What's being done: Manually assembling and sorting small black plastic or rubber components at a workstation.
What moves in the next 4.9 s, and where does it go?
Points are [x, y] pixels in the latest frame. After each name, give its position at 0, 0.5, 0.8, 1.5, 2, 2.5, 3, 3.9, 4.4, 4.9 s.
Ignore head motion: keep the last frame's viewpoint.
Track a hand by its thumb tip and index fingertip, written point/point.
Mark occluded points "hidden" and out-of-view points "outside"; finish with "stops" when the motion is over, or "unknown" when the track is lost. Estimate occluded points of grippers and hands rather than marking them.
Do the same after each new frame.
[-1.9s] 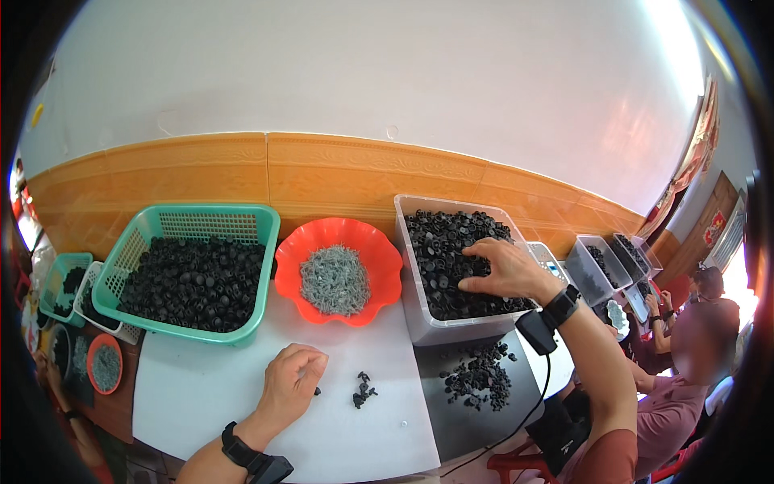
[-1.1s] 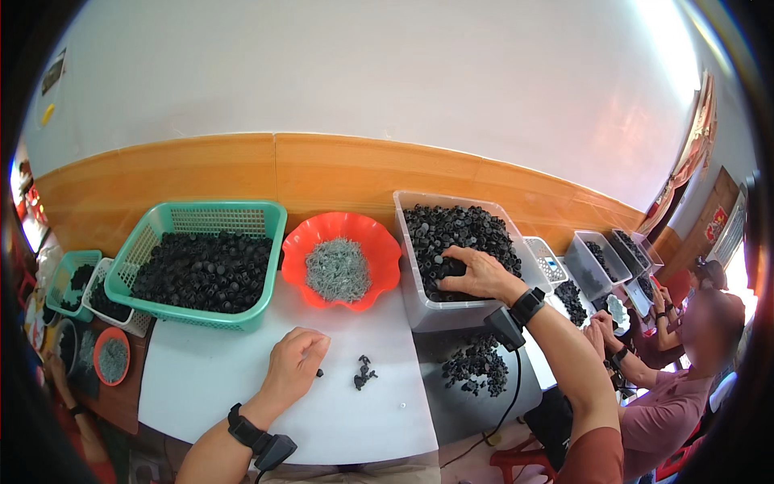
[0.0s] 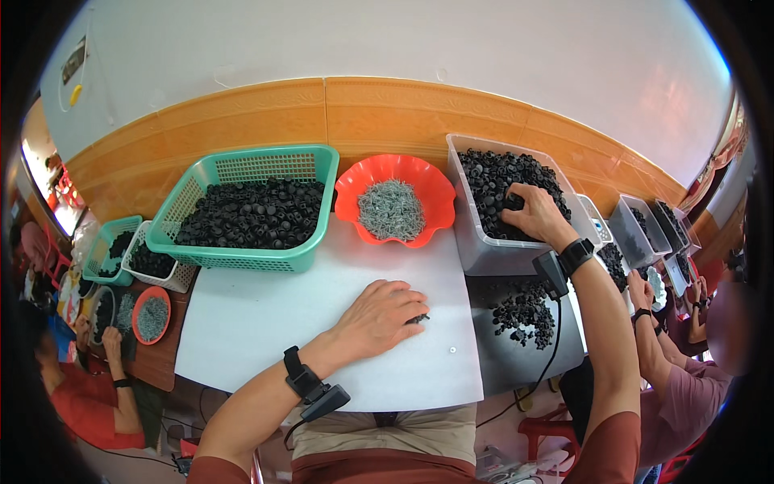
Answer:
small bunch of black plastic scraps: [415, 318] [403, 319] [407, 319] [427, 311] [474, 306] hidden hidden hidden hidden hidden
left hand: [418, 332]/[423, 308] [402, 326]/[397, 319] [402, 329]/[402, 313] [420, 318]/[420, 306] [472, 315]/[472, 305] [439, 300]/[437, 291] [387, 330]/[390, 314] [388, 325]/[389, 318] [424, 318]/[423, 310] [491, 310]/[490, 304]
right hand: [506, 214]/[514, 203] [506, 212]/[512, 199] [505, 212]/[508, 192] [502, 212]/[504, 188] [502, 212]/[503, 188] [503, 214]/[503, 190] [506, 211]/[510, 188] [503, 209]/[506, 185] [501, 211]/[502, 188] [498, 211]/[500, 189]

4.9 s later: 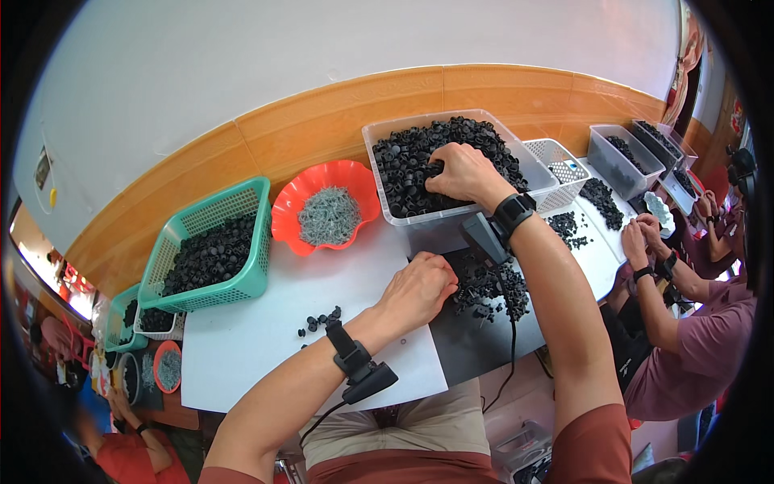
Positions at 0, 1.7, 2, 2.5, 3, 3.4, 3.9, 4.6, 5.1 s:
small cluster of black caps: [321, 322] [336, 319] stops
handful of black caps: hidden hidden hidden [431, 187] [432, 186] [431, 182] [437, 168] [444, 152] [351, 225]
left hand: [451, 291]/[450, 284] [348, 338]/[339, 301] [351, 333]/[346, 303] [351, 333]/[346, 310] [352, 334]/[346, 311] [351, 333]/[345, 312] [350, 331]/[345, 311] [350, 330]/[343, 306] [343, 323]/[333, 301]
right hand: [432, 186]/[433, 163] [417, 205]/[417, 165] [415, 209]/[415, 173] [416, 207]/[422, 182] [424, 202]/[422, 181] [419, 199]/[425, 182] [424, 181]/[435, 164] [425, 155]/[436, 155] [325, 232]/[333, 228]

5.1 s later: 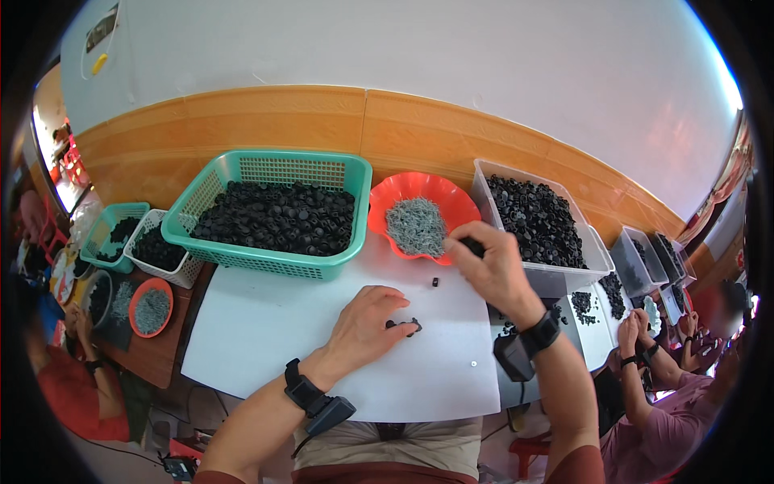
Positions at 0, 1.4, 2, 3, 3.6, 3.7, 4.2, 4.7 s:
handful of black caps: [472, 247] [420, 315] [420, 316] [412, 322] [421, 318] stops
left hand: [412, 332]/[406, 309] [420, 349]/[404, 281] [416, 342]/[408, 291] stops
right hand: [451, 245]/[453, 243] [438, 287]/[441, 277] [442, 277]/[446, 271] [435, 319]/[421, 303] [517, 255]/[519, 226] [513, 255]/[517, 223] [509, 251]/[517, 228] [513, 239]/[517, 234]

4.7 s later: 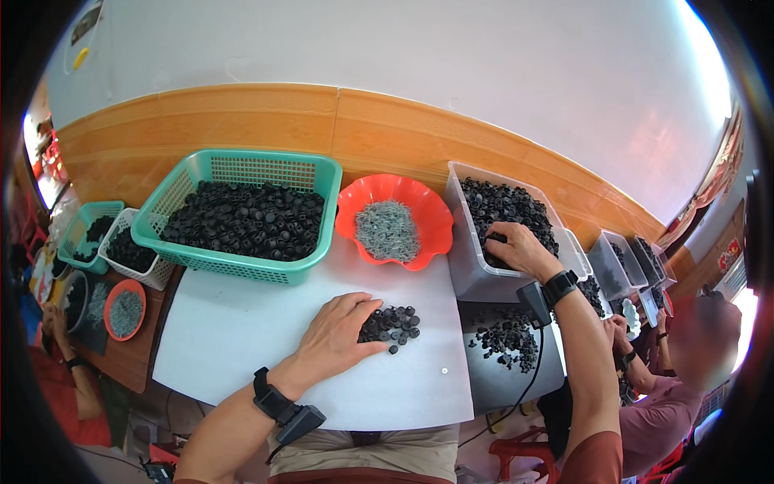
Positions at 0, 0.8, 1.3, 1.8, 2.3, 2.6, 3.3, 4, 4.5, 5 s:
handful of black caps: [497, 240] [497, 211] [374, 318] [373, 325] [374, 319] [373, 319] [373, 321] [384, 323] stops
single black cap: hidden hidden hidden hidden [433, 370] [433, 370] [433, 370] [433, 370] [433, 368] [418, 349]
left hand: [383, 346]/[376, 302] [384, 350]/[366, 280] [390, 355]/[358, 268] [380, 353]/[367, 282] [366, 324]/[342, 278] [366, 319]/[342, 286] [360, 307]/[341, 289] [359, 305]/[351, 288] stops
right hand: [486, 244]/[490, 238] [479, 212]/[481, 208] [374, 317]/[372, 301] [367, 331]/[364, 306] [374, 315]/[380, 303] [385, 305]/[388, 297] [381, 302]/[380, 282] [420, 310]/[418, 287] [431, 380]/[435, 359] [416, 356]/[423, 342]

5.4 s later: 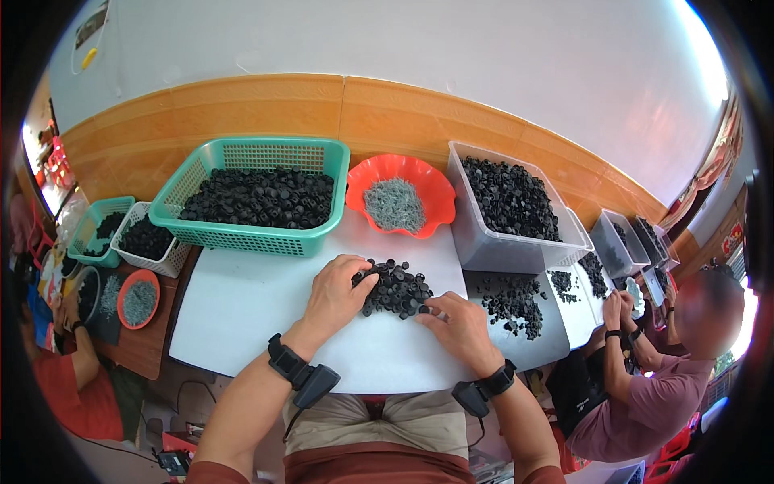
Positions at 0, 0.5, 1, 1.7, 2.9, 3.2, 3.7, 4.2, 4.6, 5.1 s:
single black cap: hidden hidden hidden hidden hidden hidden [428, 301] [430, 304] [427, 316] [421, 333]
left hand: [373, 277]/[366, 266] [374, 276]/[367, 266] [373, 276]/[367, 267] [370, 274]/[364, 263] [367, 274]/[364, 262] [365, 271]/[364, 260] [375, 277]/[375, 266] [395, 305]/[396, 293] [421, 323]/[420, 307] [416, 332]/[416, 322]
right hand: [421, 318]/[429, 305] [436, 305]/[437, 290] [434, 307]/[438, 297] [430, 311]/[428, 294] [425, 317]/[423, 312] [429, 315]/[429, 310] [430, 312]/[434, 299] [432, 314]/[435, 300] [425, 325]/[433, 309] [420, 342]/[427, 324]

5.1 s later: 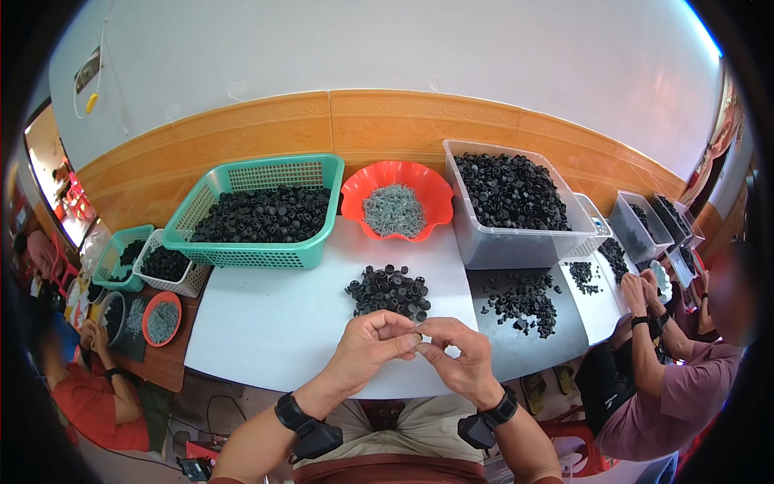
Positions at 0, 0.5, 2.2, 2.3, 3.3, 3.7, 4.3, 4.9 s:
single black cap: [418, 338] [410, 335] [416, 352] [415, 352] [425, 360] stops
pinch of small grey pins: hidden hidden hidden hidden [403, 221] [406, 215] [415, 220] [457, 303]
left hand: [413, 336]/[414, 327] [408, 341]/[412, 330] [418, 357]/[420, 346] [418, 358]/[420, 346] [425, 364]/[427, 354] stops
right hand: [419, 347]/[422, 328] [424, 344]/[426, 328] [473, 240]/[471, 235] [462, 240]/[460, 235] [406, 224]/[402, 217] [409, 217]/[406, 211] [418, 223]/[419, 217] [457, 309]/[453, 298]

